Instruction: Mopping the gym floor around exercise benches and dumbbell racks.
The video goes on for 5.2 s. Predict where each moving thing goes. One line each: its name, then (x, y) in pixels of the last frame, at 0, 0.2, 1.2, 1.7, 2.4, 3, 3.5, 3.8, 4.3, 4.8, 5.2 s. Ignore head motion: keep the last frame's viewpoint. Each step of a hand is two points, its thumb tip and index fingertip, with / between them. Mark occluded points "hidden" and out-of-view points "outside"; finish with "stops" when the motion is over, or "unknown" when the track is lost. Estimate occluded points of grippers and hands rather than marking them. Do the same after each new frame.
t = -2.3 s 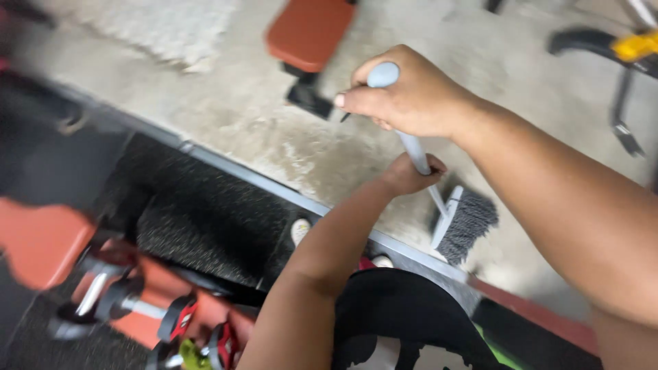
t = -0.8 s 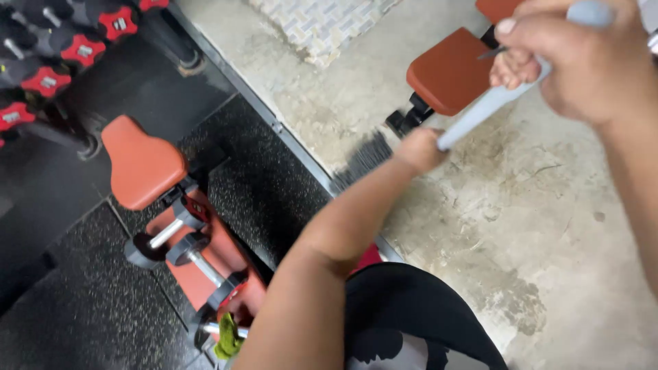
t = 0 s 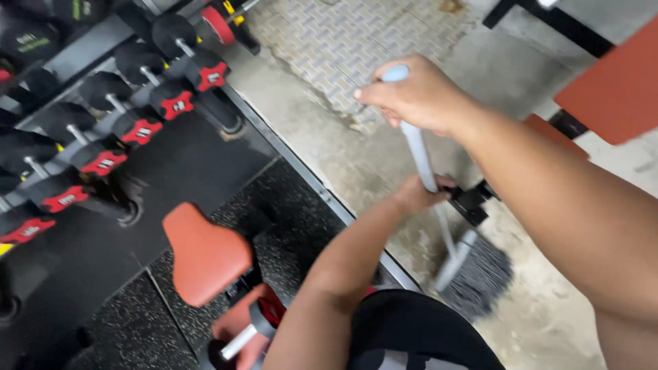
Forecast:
grey string mop: (438, 206) (366, 155) (411, 133) (384, 134) (232, 23) (327, 73) (351, 120) (297, 94) (230, 45) (321, 78) (411, 136)
left hand: (448, 197)/(451, 186) (383, 157)/(388, 145) (431, 151)/(429, 141) (414, 148)/(417, 137) (269, 54)/(275, 42) (354, 97)/(353, 91) (375, 134)/(379, 128) (323, 113)/(326, 109) (266, 79)/(272, 71) (347, 108)/(352, 103) (436, 164)/(442, 158)
right hand: (360, 95)/(371, 105) (310, 55)/(328, 72) (414, 20)/(421, 35) (307, 2)/(322, 16) outside outside outside outside (213, 2)/(232, 17) outside/(341, 2) (426, 19)/(427, 37)

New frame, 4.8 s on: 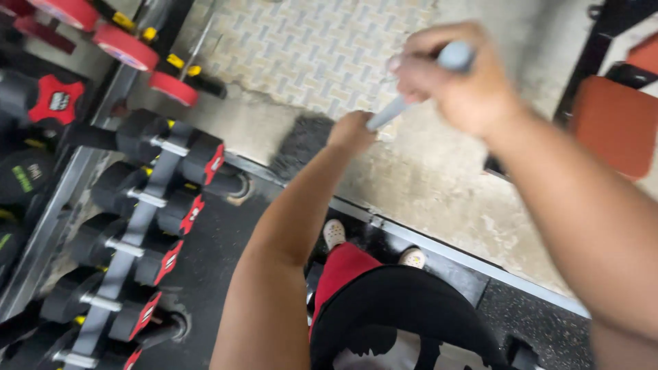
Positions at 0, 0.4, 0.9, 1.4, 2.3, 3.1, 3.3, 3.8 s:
grey string mop: (355, 132) (489, 162) (470, 179) (287, 137) (285, 169) (273, 168) (260, 163) (249, 171)
left hand: (373, 132)/(375, 122) (501, 158)/(503, 148) (466, 161)/(471, 152) (311, 134)/(316, 120) (308, 161)/(308, 160) (313, 181)/(307, 180) (293, 174)/(288, 173) (288, 191)/(284, 189)
right hand: (398, 68)/(398, 76) (529, 61)/(529, 77) (384, 112)/(402, 119) (284, 120)/(292, 117) (363, 206)/(355, 194) (376, 228)/(369, 209) (354, 217)/(348, 201) (354, 248)/(348, 231)

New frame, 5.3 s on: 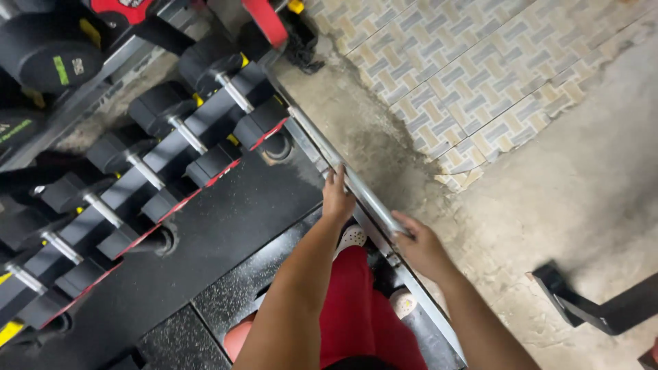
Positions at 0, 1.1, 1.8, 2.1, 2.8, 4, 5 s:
grey string mop: (321, 144) (600, 368) (502, 345) (473, 315) (638, 252) outside (635, 297)
left hand: (346, 191)/(339, 163) outside outside (444, 351)/(444, 351) (525, 274)/(566, 281) (572, 287)/(597, 275) (565, 320)/(578, 300)
right hand: (395, 236)/(395, 215) outside outside outside (540, 289)/(555, 281) (601, 295)/(601, 287) (567, 369)/(609, 341)

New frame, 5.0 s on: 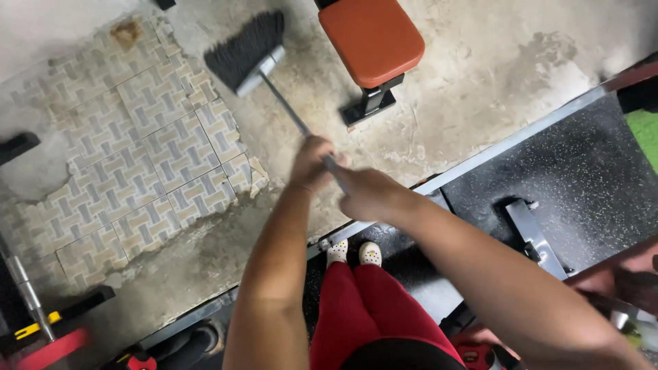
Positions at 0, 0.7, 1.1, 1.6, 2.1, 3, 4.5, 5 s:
grey string mop: (298, 123) (265, 197) (191, 120) (240, 121) (296, 191) (269, 178) (277, 98) (315, 127)
left hand: (341, 157)/(321, 148) (309, 257)/(300, 260) (224, 155)/(206, 135) (272, 130)/(266, 136) (324, 140)/(308, 142) (321, 161)/(304, 178) (314, 110)/(305, 108) (370, 121)/(357, 117)
right hand: (348, 204)/(330, 156) (301, 356)/(320, 346) (178, 202)/(193, 197) (230, 182)/(239, 180) (246, 181)/(263, 198) (325, 293)/(344, 280) (293, 192)/(297, 189) (359, 130)/(351, 130)

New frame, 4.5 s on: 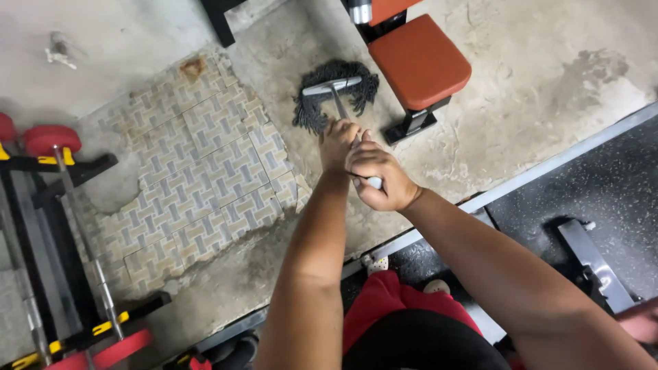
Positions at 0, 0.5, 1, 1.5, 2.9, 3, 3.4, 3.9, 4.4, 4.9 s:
grey string mop: (342, 117) (375, 136) (392, 181) (438, 183) outside outside outside outside outside (610, 6)
left hand: (364, 132)/(357, 130) (415, 136)/(403, 134) (418, 168)/(403, 167) (431, 186)/(421, 190) outside outside outside (617, 19)/(606, 4) (629, 35)/(648, 32) (596, 45)/(615, 47)
right hand: (359, 181)/(362, 179) (416, 130)/(409, 132) (425, 107)/(434, 105) (502, 92)/(494, 114) outside outside outside outside outside outside

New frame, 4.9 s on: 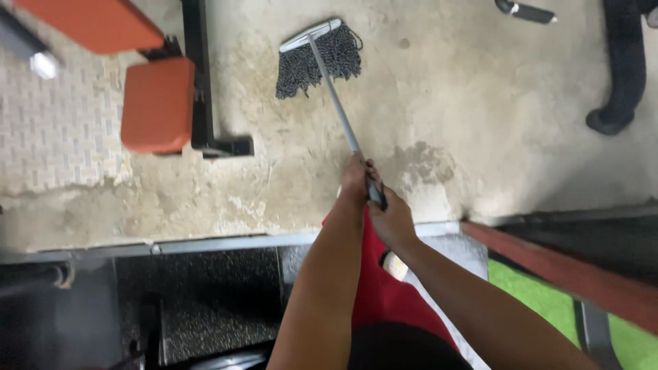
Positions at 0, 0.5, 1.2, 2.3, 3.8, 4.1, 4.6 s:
grey string mop: (342, 118) outside outside outside (429, 2) (345, 0) (316, 3)
left hand: (356, 151)/(369, 162) (317, 44)/(334, 46) (416, 13)/outside (451, 17)/(441, 19) outside (427, 4)/(421, 7) (400, 13)/(388, 3)
right hand: (372, 200)/(377, 185) (328, 33)/(332, 37) outside outside outside outside (408, 10)/(397, 2)

